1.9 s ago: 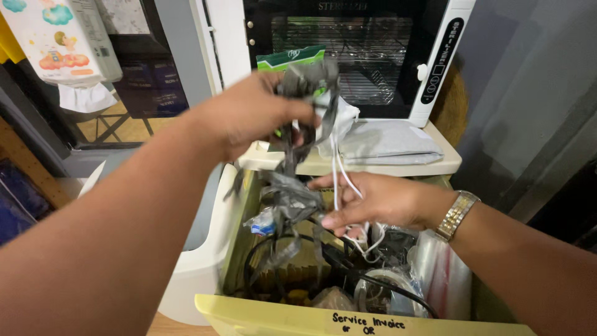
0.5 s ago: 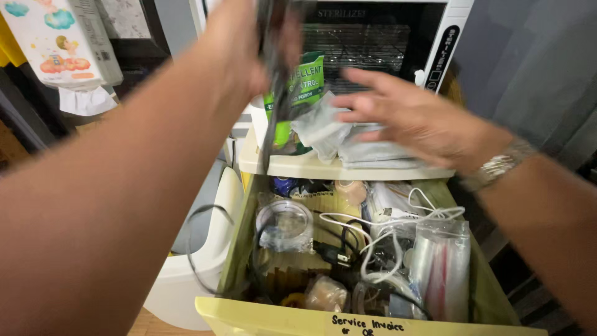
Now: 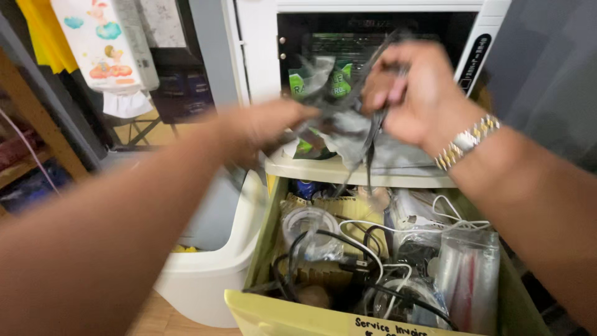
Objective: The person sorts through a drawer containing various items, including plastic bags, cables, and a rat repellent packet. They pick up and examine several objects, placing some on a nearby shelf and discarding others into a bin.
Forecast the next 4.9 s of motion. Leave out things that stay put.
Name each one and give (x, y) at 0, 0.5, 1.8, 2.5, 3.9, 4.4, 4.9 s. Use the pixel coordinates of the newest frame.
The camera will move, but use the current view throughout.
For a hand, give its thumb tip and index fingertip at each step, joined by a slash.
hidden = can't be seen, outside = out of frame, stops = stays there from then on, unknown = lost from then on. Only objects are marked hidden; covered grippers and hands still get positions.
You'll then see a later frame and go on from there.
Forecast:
tangled gray plastic strips: (345, 112) (283, 85) (207, 241) hidden hidden hidden hidden
pack of clear zip bags with red stripe: (468, 280) (468, 280) hidden hidden (472, 296) (482, 293) (406, 208)
gray swing bin lid: (205, 201) (205, 201) (204, 193) (189, 200) stops
left hand: (312, 111)/(327, 128) (275, 23)/(273, 32) (197, 234)/(197, 236) (188, 202)/(197, 213) (361, 258)/(358, 253) (464, 287)/(441, 248) (417, 168)/(393, 163)
right hand: (378, 59)/(386, 72) (306, 80)/(278, 87) (221, 227)/(221, 225) (185, 157)/(193, 190) (476, 283)/(475, 251) (467, 269)/(481, 268) (464, 173)/(460, 176)

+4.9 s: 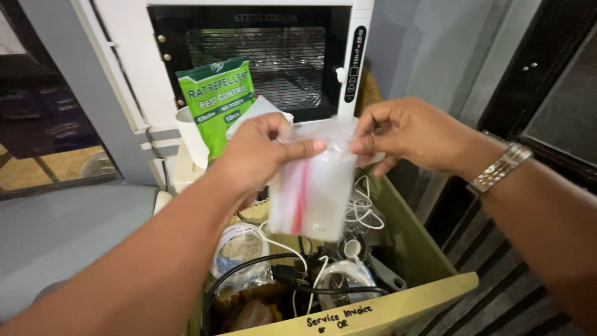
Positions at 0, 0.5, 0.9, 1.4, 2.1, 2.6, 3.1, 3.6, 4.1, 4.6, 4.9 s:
pack of clear zip bags with red stripe: (312, 187) (303, 213) (303, 224) (277, 142) (232, 206) (236, 181) (318, 179) (257, 209) (238, 246) (261, 200) (266, 264)
thin white cable: (359, 213) (359, 213) (364, 196) (297, 272) (313, 286) stops
black item in clear wrapper: hidden hidden (346, 217) (319, 238) (235, 303) stops
bagged black tape roll: (347, 283) (347, 283) (347, 283) (347, 283) (347, 283) (347, 283) (334, 293) (360, 271) hidden hidden hidden
left hand: (319, 148)/(298, 148) (320, 210)/(297, 178) (296, 239)/(294, 209) (265, 142)/(251, 129) (225, 196)/(215, 182) (225, 172)/(215, 163) (293, 185)/(283, 166) (235, 203)/(232, 200) (219, 229)/(204, 236) (226, 175)/(222, 180) (255, 248)/(243, 244)
right hand: (358, 145)/(357, 148) (328, 173)/(328, 172) (335, 232)/(337, 207) (282, 276)/(277, 256) (357, 265)/(350, 241) (372, 234)/(371, 220) (324, 296)/(311, 278) (347, 238)/(353, 241) (346, 248)/(352, 230) (321, 251)/(308, 241) (360, 228)/(366, 245)

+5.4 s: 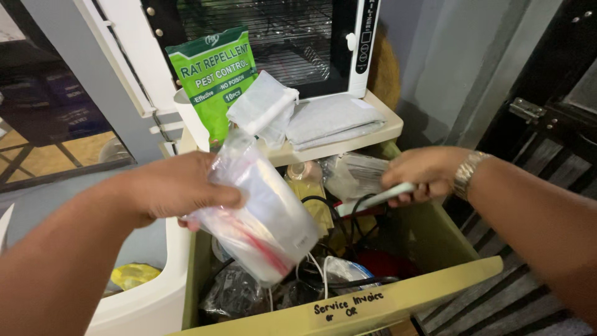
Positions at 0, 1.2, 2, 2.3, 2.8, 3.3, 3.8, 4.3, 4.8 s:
pack of clear zip bags with red stripe: (261, 210) (256, 221) (267, 203) (267, 176) (329, 181) (331, 155) (322, 155) (347, 153) (345, 149)
red brush with gray handle: (373, 200) (365, 208) (362, 235) (368, 255) stops
plastic pack labeled Lost & Found: (359, 175) (363, 181) (387, 204) stops
left hand: (244, 202)/(236, 194) (256, 203)/(241, 201) (258, 191)/(242, 163) (263, 168)/(255, 153) (288, 113)/(277, 124) (263, 129)/(265, 134) (274, 124)/(275, 125) (316, 90)/(311, 94) (320, 98)/(317, 105)
right hand: (385, 190)/(388, 195) (388, 195)/(371, 198) (365, 261)/(357, 259) (319, 178)/(306, 121) (340, 96)/(321, 111) (356, 95)/(347, 105) (345, 108)/(346, 114) (358, 76)/(349, 85) (371, 85)/(366, 91)

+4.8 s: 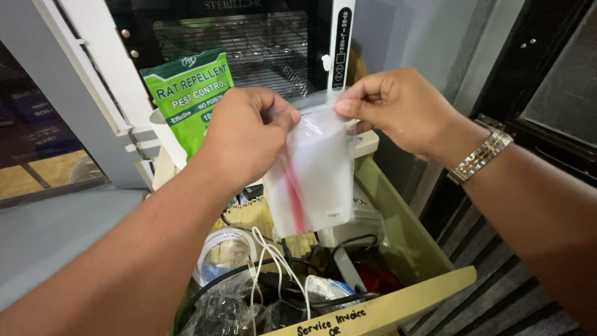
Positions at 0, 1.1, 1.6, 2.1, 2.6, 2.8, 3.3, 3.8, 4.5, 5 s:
pack of clear zip bags with red stripe: (312, 173) (294, 186) (345, 177) (365, 266) (356, 278) stops
thin white cable: (272, 263) (272, 263) (272, 263) (272, 263) (268, 265) (275, 272) (275, 271) (280, 285) stops
bagged white tape ring with blue pieces: (227, 257) (227, 257) (227, 257) (227, 257) (235, 255) (210, 261) (185, 245) (155, 219) (172, 212) (349, 252)
black item in clear wrapper: (219, 315) (219, 315) (219, 315) (219, 315) (219, 315) (219, 315) (219, 315) (213, 331) (317, 191) (363, 196)
left hand: (294, 118)/(292, 124) (291, 137)/(288, 141) (325, 148)/(321, 145) (328, 253)/(322, 243) (244, 264)/(229, 216) (228, 245)/(215, 227) (212, 208)/(199, 210) (154, 189)/(149, 205) (168, 180)/(160, 193) (339, 242)/(323, 259)
right hand: (342, 105)/(338, 110) (318, 124)/(315, 134) (361, 98)/(350, 107) (347, 259)/(346, 257) (263, 267)/(259, 237) (268, 276)/(280, 257) (271, 242)/(267, 229) (234, 334)/(216, 326) (314, 165)/(317, 171) (350, 173)/(362, 178)

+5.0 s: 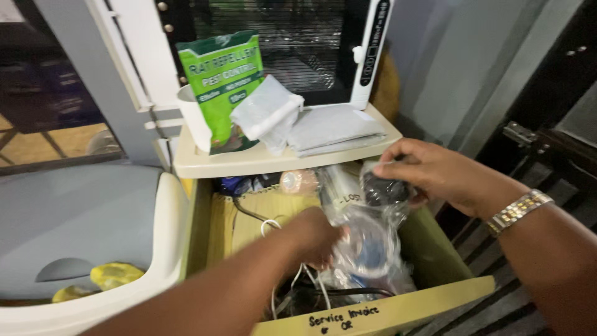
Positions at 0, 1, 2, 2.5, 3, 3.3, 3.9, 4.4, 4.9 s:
thin white cable: (300, 275) (300, 275) (275, 263) (294, 294) stops
bagged white tape ring with blue pieces: (364, 245) (393, 268) stops
black item in clear wrapper: (384, 189) (320, 229) (332, 266) (329, 274) stops
black foot pedal with cord: hidden hidden hidden hidden hidden (270, 177) (279, 187) (279, 222) (299, 213)
wrapped peach bandage roll: (298, 182) (298, 182) (294, 203) (266, 304) (239, 300) stops
left hand: (350, 235)/(331, 250) (319, 299)/(313, 292) (295, 219)/(296, 196) (266, 304)/(270, 289) (282, 199)/(255, 173) (286, 186)/(246, 159) (278, 205)/(262, 174) (280, 250)/(254, 194) (291, 234)/(285, 204)
right hand: (370, 166)/(381, 172) (328, 241)/(344, 224) (333, 253)/(332, 244) (283, 202)/(284, 212) (345, 136)/(296, 184) (394, 122)/(317, 176) (365, 120)/(303, 171) (342, 138)/(312, 178) (309, 176)/(291, 199)

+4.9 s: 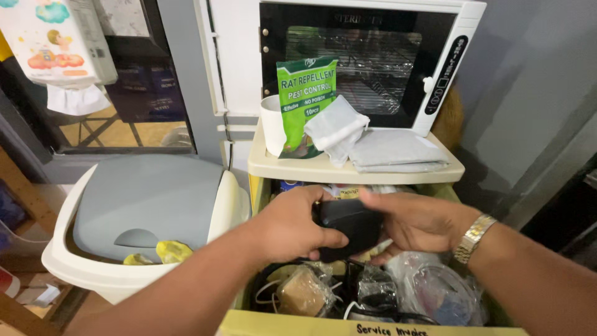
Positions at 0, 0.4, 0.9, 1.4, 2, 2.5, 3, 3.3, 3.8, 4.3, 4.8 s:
thin white cable: (340, 303) (340, 303) (340, 303) (340, 303) (342, 289) (343, 276) (341, 284) stops
black foot pedal with cord: (349, 227) (447, 93) (449, 111) (432, 123) (489, 26) (375, 77) (393, 124) (358, 137) (281, 11) (333, 182) (351, 183)
thick black power cord: (271, 271) (271, 271) (271, 271) (271, 271) (271, 271) (271, 271) (271, 271) (271, 271) (349, 196) (374, 197) (384, 227)
left hand: (341, 244)/(336, 216) (358, 219)/(358, 217) (383, 113)/(372, 157) (406, 254)/(340, 188) (437, 299)/(356, 231) (359, 219)/(330, 225) (346, 163)/(348, 178) (359, 101)/(359, 125) outside (350, 137)/(350, 180) (347, 143)/(373, 174)
right hand: (363, 193)/(341, 213) (487, 85)/(426, 73) (470, 124)/(408, 141) (460, 118)/(422, 150) outside/(485, 38) (391, 80)/(366, 101) (395, 142)/(370, 136) (362, 164)/(358, 146) (365, 240)/(354, 209) (366, 208)/(362, 206) (380, 214)/(374, 210)

